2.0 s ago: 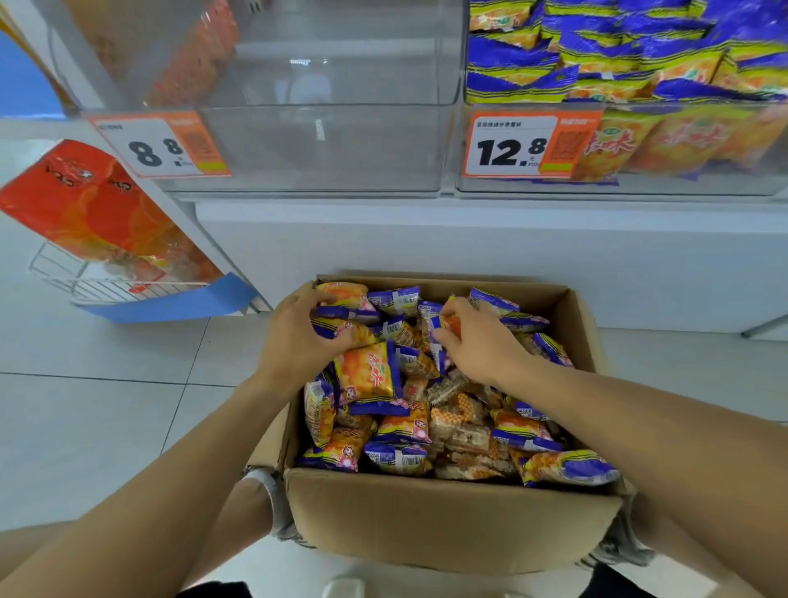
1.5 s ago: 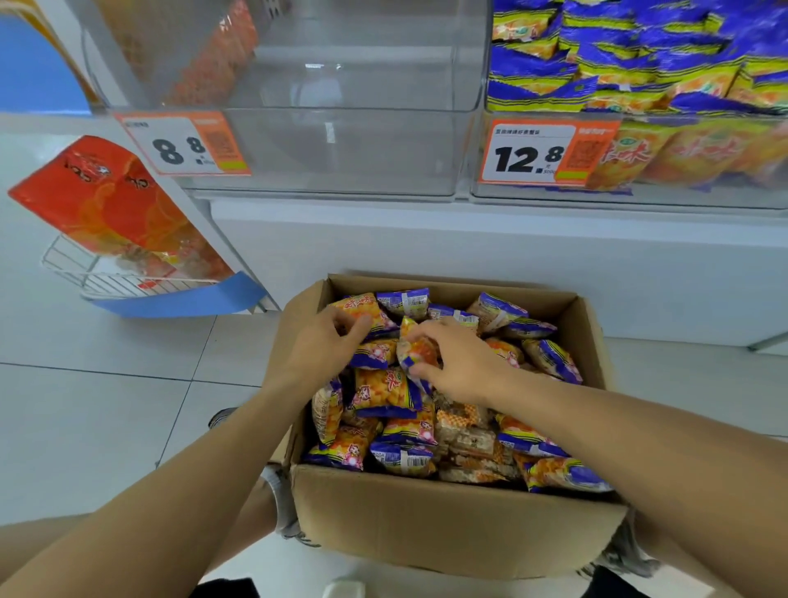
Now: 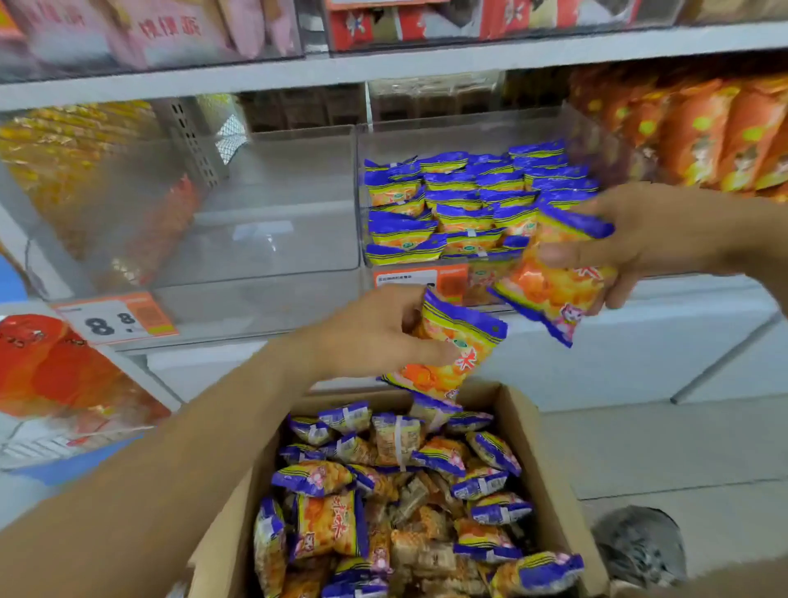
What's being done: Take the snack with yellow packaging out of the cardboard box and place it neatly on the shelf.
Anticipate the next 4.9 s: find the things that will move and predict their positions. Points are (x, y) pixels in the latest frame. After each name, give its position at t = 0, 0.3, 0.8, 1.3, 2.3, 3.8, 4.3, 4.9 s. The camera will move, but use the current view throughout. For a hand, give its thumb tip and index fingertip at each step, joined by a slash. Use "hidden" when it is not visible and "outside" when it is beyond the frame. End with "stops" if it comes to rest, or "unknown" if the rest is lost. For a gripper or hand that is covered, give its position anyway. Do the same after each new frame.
yellow snack packet with blue edges: (448, 346) (523, 206) (543, 202) (539, 200) (566, 199) (568, 218) (567, 220) (549, 250)
yellow snack packet with blue edges: (555, 274) (655, 174) (626, 209) (632, 207) (614, 246) stops
left hand: (462, 354)/(462, 321) (530, 210)/(521, 185) (552, 206)/(544, 180) (550, 199)/(539, 177) (578, 208)/(529, 203) (523, 230)/(511, 232) (494, 255)/(505, 218) (542, 233)/(536, 227)
right hand: (541, 263)/(554, 273) (641, 180)/(656, 168) (617, 214)/(628, 171) (622, 216)/(634, 176) (576, 175)/(574, 136) (581, 202)/(582, 183) (566, 209)/(556, 198) (555, 237)/(553, 220)

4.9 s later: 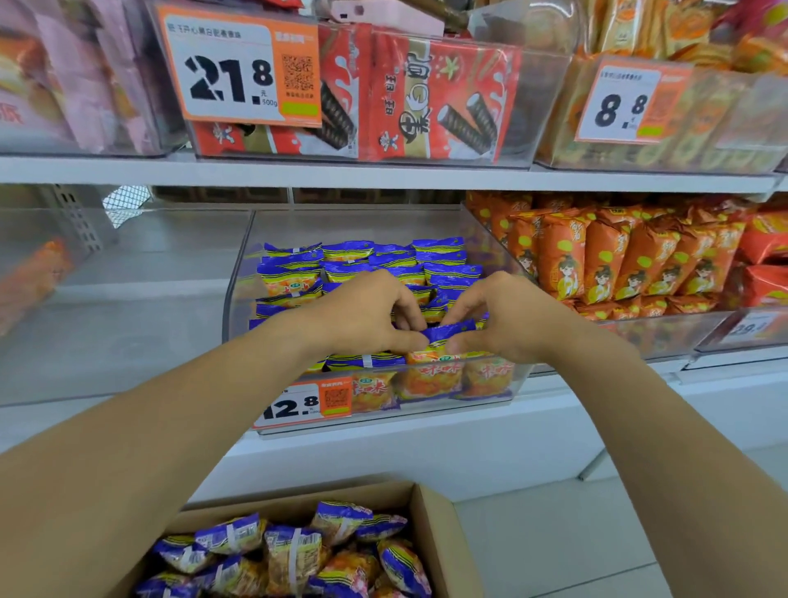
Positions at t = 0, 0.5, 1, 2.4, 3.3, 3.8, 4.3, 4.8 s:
yellow snack packet with blue edges: (436, 360) (428, 376) (434, 373) stops
yellow snack packet with blue edges: hidden hidden hidden outside (281, 581) (345, 522) (273, 514) (243, 451)
yellow snack packet with blue edges: hidden hidden hidden outside outside (269, 544) (192, 507) (165, 440)
left hand: (428, 342)/(424, 335) (420, 360)/(416, 341) (423, 349)/(426, 337) outside outside (266, 588)/(257, 518) (196, 544)/(209, 472) (211, 482)/(222, 401)
right hand: (441, 347)/(441, 327) (436, 358)/(442, 349) (495, 339)/(477, 345) outside outside/(288, 536) (356, 549)/(339, 483) (304, 577)/(284, 445) (247, 481)/(259, 432)

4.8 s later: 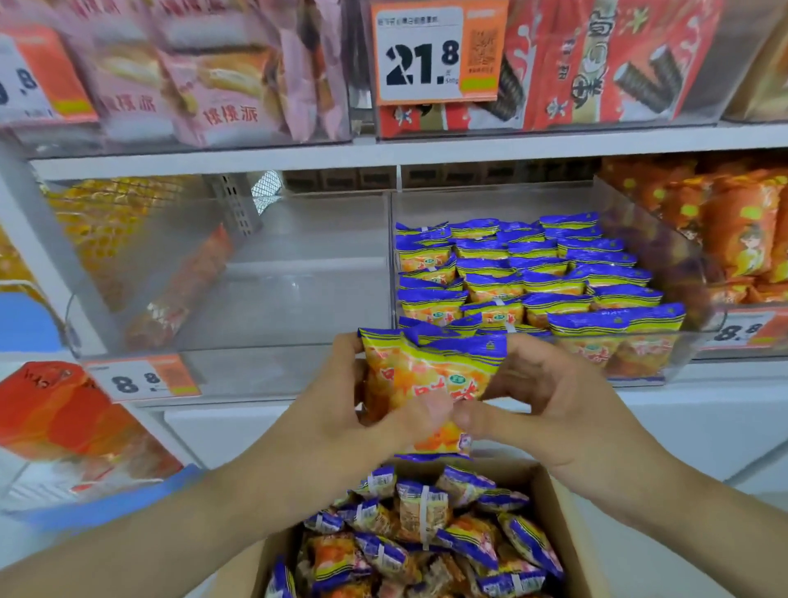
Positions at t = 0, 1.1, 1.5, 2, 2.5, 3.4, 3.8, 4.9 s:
yellow snack packet with blue edges: (446, 392) (454, 240) (420, 209) (424, 205) (418, 215) stops
yellow snack packet with blue edges: (384, 376) (429, 230) (406, 208) (401, 204) hidden hidden hidden hidden
yellow snack packet with blue edges: (281, 582) (281, 582) (281, 582) (281, 582) (281, 582) (281, 582) outside (310, 468)
yellow snack packet with blue edges: hidden hidden hidden hidden hidden (381, 569) (363, 565) (386, 445)
left hand: (441, 410)/(414, 351) (423, 352)/(373, 270) (422, 342)/(391, 274) (422, 340)/(388, 273) (422, 341)/(386, 275) (349, 532)/(357, 500) outside/(298, 566) (328, 483)/(338, 449)
right hand: (455, 417)/(460, 377) (443, 256)/(447, 229) (412, 218)/(420, 206) (425, 217)/(442, 197) (430, 230)/(435, 222) (407, 487)/(392, 476) outside/(363, 552) (407, 447)/(403, 401)

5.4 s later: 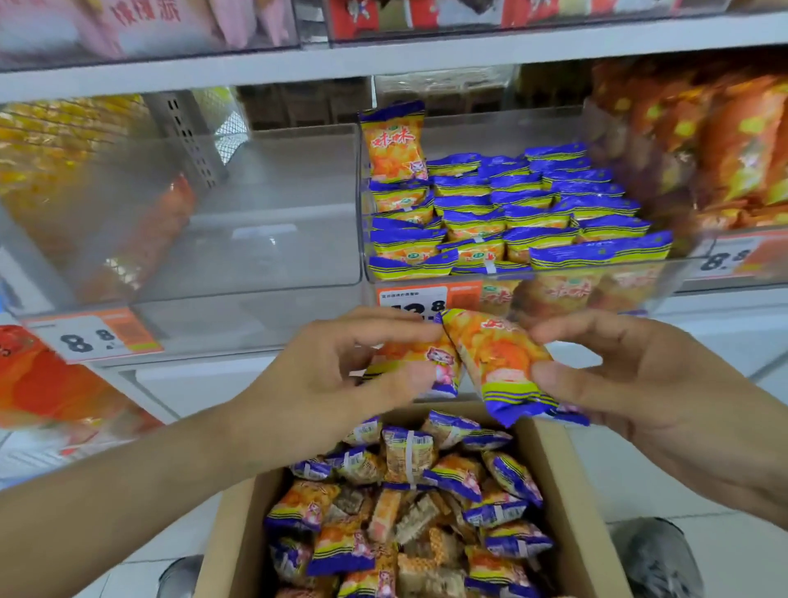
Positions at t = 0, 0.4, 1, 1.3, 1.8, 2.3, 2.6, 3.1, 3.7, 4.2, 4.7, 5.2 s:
yellow snack packet with blue edges: (412, 365) (459, 345) (427, 343) (438, 337) (448, 346) (464, 360) (434, 311) (426, 165) (392, 160) (392, 134) stops
yellow snack packet with blue edges: (507, 367) (524, 381) (525, 380) (527, 351) (473, 339) (476, 363) (458, 320) (439, 173) (401, 172) (401, 185) stops
left hand: (426, 371)/(440, 337) (450, 367)/(433, 278) (446, 384)/(438, 297) (454, 378)/(443, 320) (497, 354)/(478, 305) (489, 356)/(481, 289) (447, 304)/(444, 258) (368, 233)/(374, 204) (407, 290)/(368, 202) (407, 293)/(364, 195) (407, 300)/(365, 201) (402, 301)/(368, 220)
right hand: (568, 409)/(520, 341) (547, 428)/(518, 323) (549, 413)/(522, 335) (552, 373)/(544, 313) (489, 371)/(523, 312) (503, 391)/(473, 308) (476, 345)/(437, 280) (415, 194)/(453, 156) (396, 174)/(425, 138) (392, 171)/(401, 134) (401, 180)/(405, 140) (429, 167)/(432, 127)

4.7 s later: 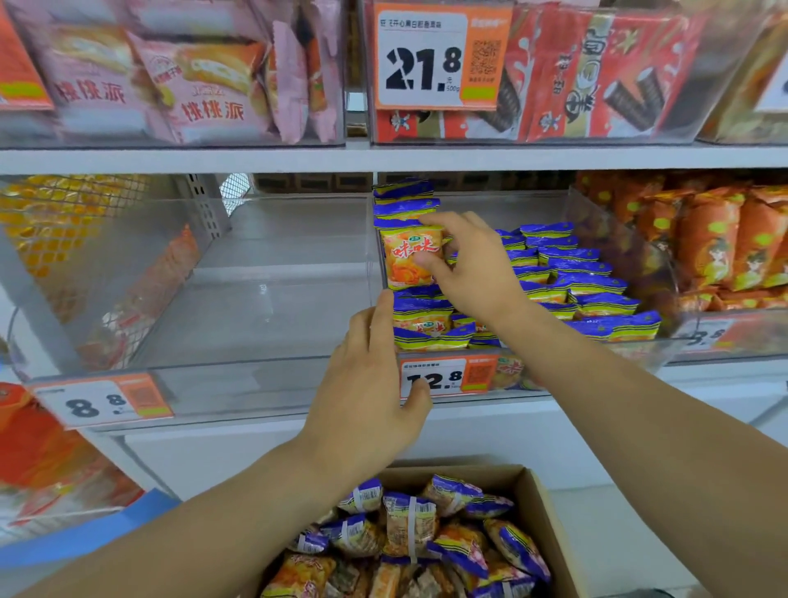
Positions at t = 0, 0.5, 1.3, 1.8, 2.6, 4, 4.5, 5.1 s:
yellow snack packet with blue edges: (410, 524) (410, 524) (430, 517) (414, 587) (394, 472) (384, 457) (385, 441) (419, 410)
yellow snack packet with blue edges: hidden (532, 559) (512, 550) (500, 562) (501, 523) (470, 441) (449, 427) (471, 413)
left hand: (430, 372)/(394, 279) (421, 370)/(393, 294) (432, 540)/(441, 496) outside/(414, 567) (416, 476)/(420, 460) (445, 452)/(389, 419) (453, 452)/(398, 399) (465, 462)/(433, 367)
right hand: (418, 254)/(422, 219) (449, 248)/(451, 213) outside/(493, 516) outside/(491, 542) (481, 490)/(477, 470) (496, 456)/(481, 417) (485, 440)/(500, 375) (500, 418)/(485, 392)

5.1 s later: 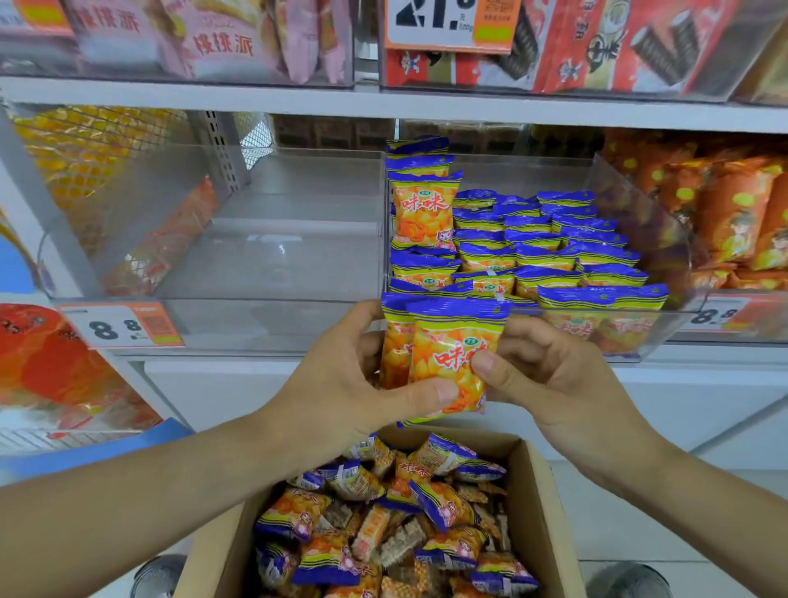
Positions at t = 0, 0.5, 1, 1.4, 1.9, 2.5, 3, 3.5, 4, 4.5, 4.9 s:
yellow snack packet with blue edges: (404, 351) (418, 330) (440, 279) (434, 218) (430, 196) (425, 198) (425, 198) (425, 198) hidden hidden hidden
yellow snack packet with blue edges: (453, 358) (441, 336) (455, 282) (446, 221) (436, 247) (426, 253) (421, 252) (421, 252) hidden hidden hidden
yellow snack packet with blue edges: (326, 561) (326, 561) (326, 561) (326, 561) (326, 561) (326, 561) (326, 561) (326, 561) (322, 554) (324, 556) (347, 557)
left hand: (441, 399)/(423, 314) (451, 373)/(423, 292) (451, 312)/(428, 239) (411, 317)/(386, 237) (414, 321)/(390, 233) (418, 319)/(390, 233) (394, 297)/(398, 244) (299, 490)/(312, 477) outside/(292, 548) outside/(290, 592) outside
right hand: (480, 365)/(472, 342) (489, 368)/(485, 312) (454, 313)/(448, 271) (443, 233)/(470, 193) (438, 222)/(452, 171) (428, 243)/(434, 179) (438, 237)/(432, 218) (361, 481)/(360, 465) (307, 560)/(347, 520) (325, 560)/(326, 524) (348, 556)/(348, 531)

